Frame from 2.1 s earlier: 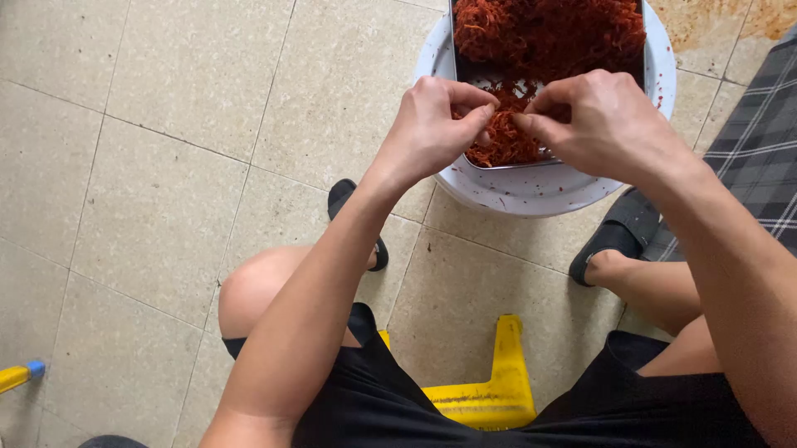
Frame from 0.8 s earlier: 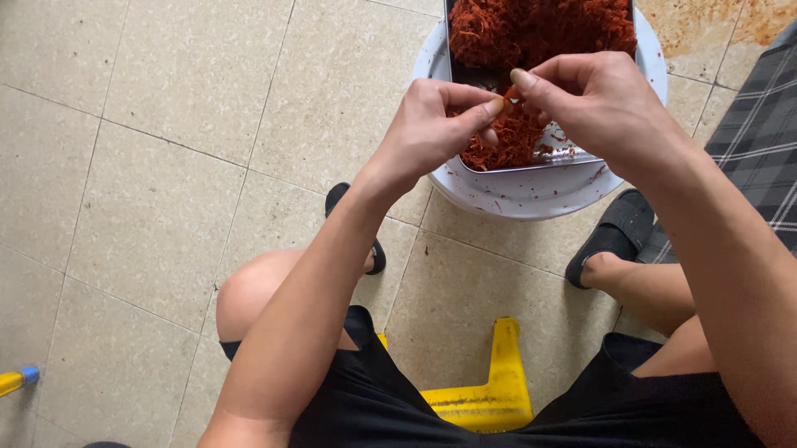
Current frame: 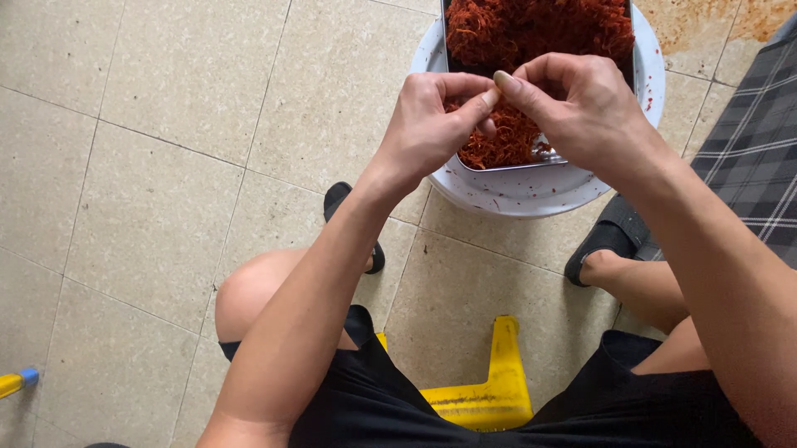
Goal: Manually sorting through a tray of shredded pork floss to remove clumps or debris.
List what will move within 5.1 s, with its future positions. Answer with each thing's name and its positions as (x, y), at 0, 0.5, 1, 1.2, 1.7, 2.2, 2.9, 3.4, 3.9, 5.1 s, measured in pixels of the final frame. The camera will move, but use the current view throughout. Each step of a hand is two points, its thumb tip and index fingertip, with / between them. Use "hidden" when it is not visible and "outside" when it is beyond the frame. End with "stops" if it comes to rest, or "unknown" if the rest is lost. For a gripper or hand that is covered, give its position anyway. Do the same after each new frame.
clump of red pork floss: (497, 90) (485, 110) (499, 100) (493, 99) (522, 85) (518, 76) (518, 83) (513, 81) (512, 74) (513, 82)
left hand: (495, 97)/(503, 92) (477, 106)/(482, 105) (494, 95)/(498, 75) (495, 81)/(504, 60) (507, 96)/(515, 79) (503, 88)/(511, 85) (508, 95)/(518, 88) (504, 89)/(515, 80) (496, 82)/(505, 77) (503, 90)/(512, 78)
right hand: (504, 84)/(509, 96) (527, 101)/(530, 90) (514, 89)/(521, 101) (507, 94)/(508, 94) (534, 66)/(541, 77) (537, 50)/(542, 58) (522, 76)/(525, 81) (517, 73)/(524, 74) (540, 53)/(536, 62) (518, 70)/(519, 88)

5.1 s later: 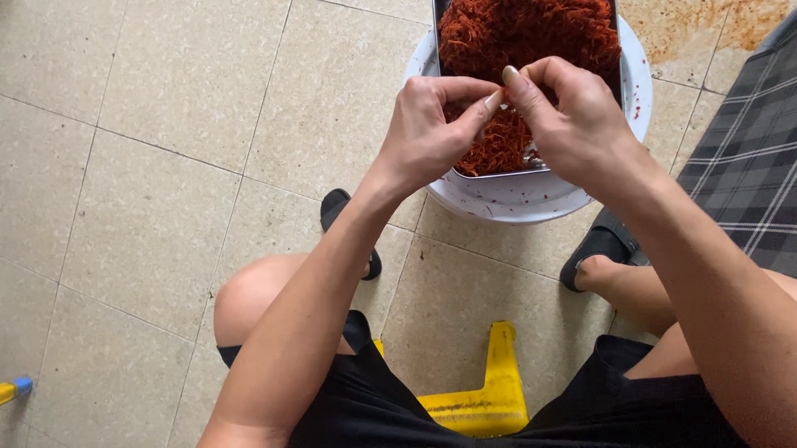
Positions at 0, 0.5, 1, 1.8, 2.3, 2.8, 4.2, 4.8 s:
clump of red pork floss: (503, 93) (490, 82) (503, 90) (511, 85) (492, 83) (504, 87) (486, 120) (461, 126)
left hand: (493, 102)/(502, 90) (470, 91)/(476, 88) (487, 101)/(493, 97) (503, 109)/(504, 87) (482, 96)/(488, 86) (489, 93)/(498, 93) (479, 114)/(467, 129) (458, 66)/(486, 82)
right hand: (508, 82)/(510, 99) (566, 35)/(545, 63) (516, 76)/(509, 90) (536, 60)/(516, 83) (554, 42)/(534, 70) (518, 81)/(512, 80) (509, 122)/(510, 105) (491, 116)/(498, 99)

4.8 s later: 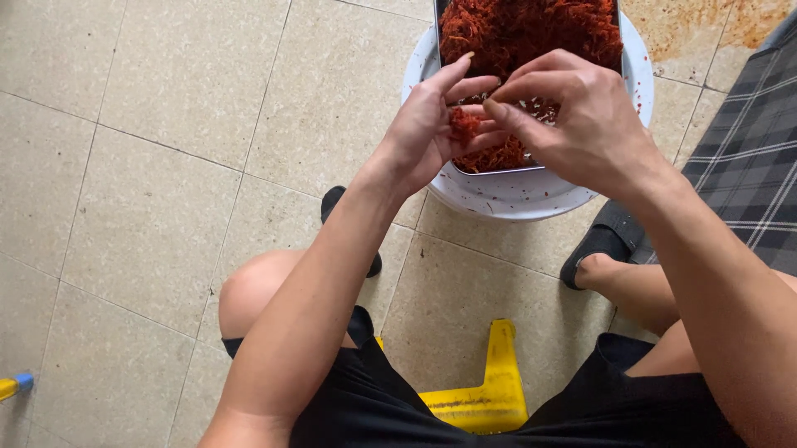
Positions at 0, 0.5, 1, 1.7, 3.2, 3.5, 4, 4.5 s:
clump of red pork floss: (464, 123) (464, 126) (519, 95) (509, 81) (518, 92) (516, 91) (513, 83) (503, 84)
left hand: (462, 63)/(490, 79) (485, 80)/(511, 94) (503, 107)/(518, 101) (499, 91)/(510, 87) (504, 102)/(525, 95) (504, 99)/(518, 93) (491, 90)/(500, 88) (489, 87)/(494, 86)
right hand: (495, 113)/(501, 96) (514, 87)/(533, 81) (530, 70)/(542, 77) (520, 77)/(524, 77) (521, 81)/(529, 86) (518, 82)/(524, 95) (534, 71)/(526, 84) (523, 90)/(524, 79)

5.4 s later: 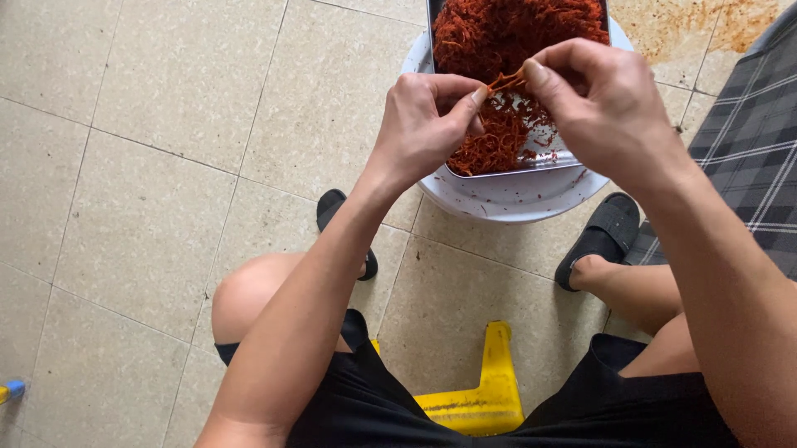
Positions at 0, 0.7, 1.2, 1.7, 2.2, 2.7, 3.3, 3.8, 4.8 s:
clump of red pork floss: (504, 82) (499, 86) (495, 95) (484, 116) (438, 124) (484, 108) (458, 106) (459, 105) (507, 86)
left hand: (482, 92)/(489, 88) (489, 95)/(497, 91) (487, 97)/(491, 93) (470, 111)/(474, 114) (452, 56)/(479, 91) (468, 62)/(499, 61) (463, 62)/(488, 70) (464, 71)/(491, 64) (491, 93)/(505, 94)
right hand: (531, 76)/(530, 70) (511, 96)/(512, 80) (511, 94)/(514, 84) (525, 111)/(516, 98) (520, 112)/(513, 104) (505, 103)/(506, 89) (518, 99)/(533, 86) (510, 94)/(512, 83) (526, 80)/(529, 76)

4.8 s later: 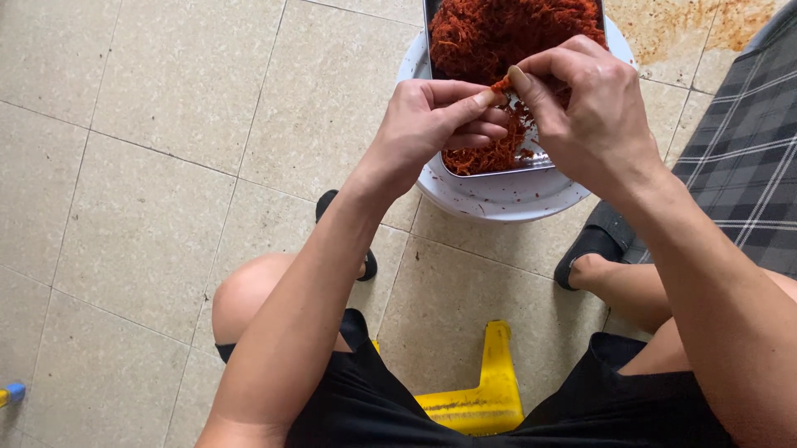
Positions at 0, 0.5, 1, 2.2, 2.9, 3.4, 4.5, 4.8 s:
right hand: (520, 79)/(523, 76) (520, 68)/(526, 77) (506, 80)/(517, 76) (520, 72)/(518, 86) (517, 73)/(507, 83) (509, 80)/(507, 89) (516, 80)/(514, 75) (506, 82)/(516, 88)

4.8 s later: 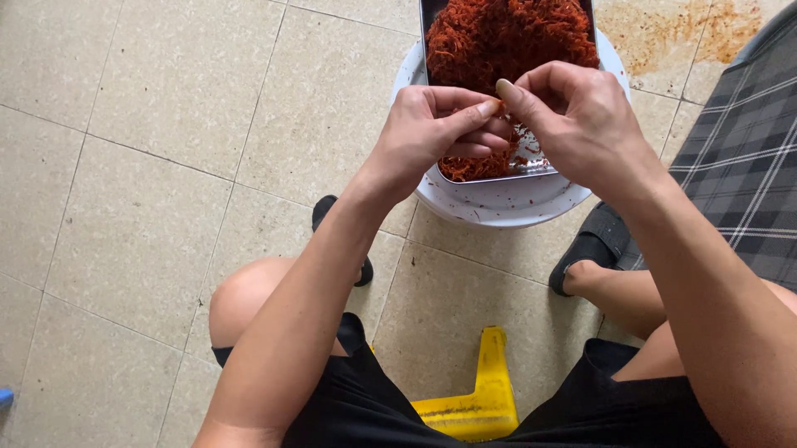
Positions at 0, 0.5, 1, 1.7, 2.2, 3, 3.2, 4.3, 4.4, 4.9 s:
clump of red pork floss: (499, 107) (486, 126) (490, 122) (489, 94) (497, 86) (497, 95) (497, 92) (500, 95) (497, 95) (493, 92)
left hand: (487, 104)/(502, 108) (477, 121)/(473, 131) (485, 120)/(474, 132) (479, 90)/(499, 93) (463, 83)/(478, 73) (481, 90)/(492, 80) (477, 88)/(493, 80) (473, 99)/(492, 68) (484, 101)/(493, 69) (479, 91)/(493, 76)
right hand: (504, 92)/(513, 98) (510, 122)/(513, 109) (500, 118)/(505, 107) (495, 101)/(507, 99) (534, 70)/(533, 78) (514, 87)/(523, 104) (515, 80)/(493, 119) (513, 87)/(518, 87) (510, 92)/(515, 87) (499, 108)/(504, 83)

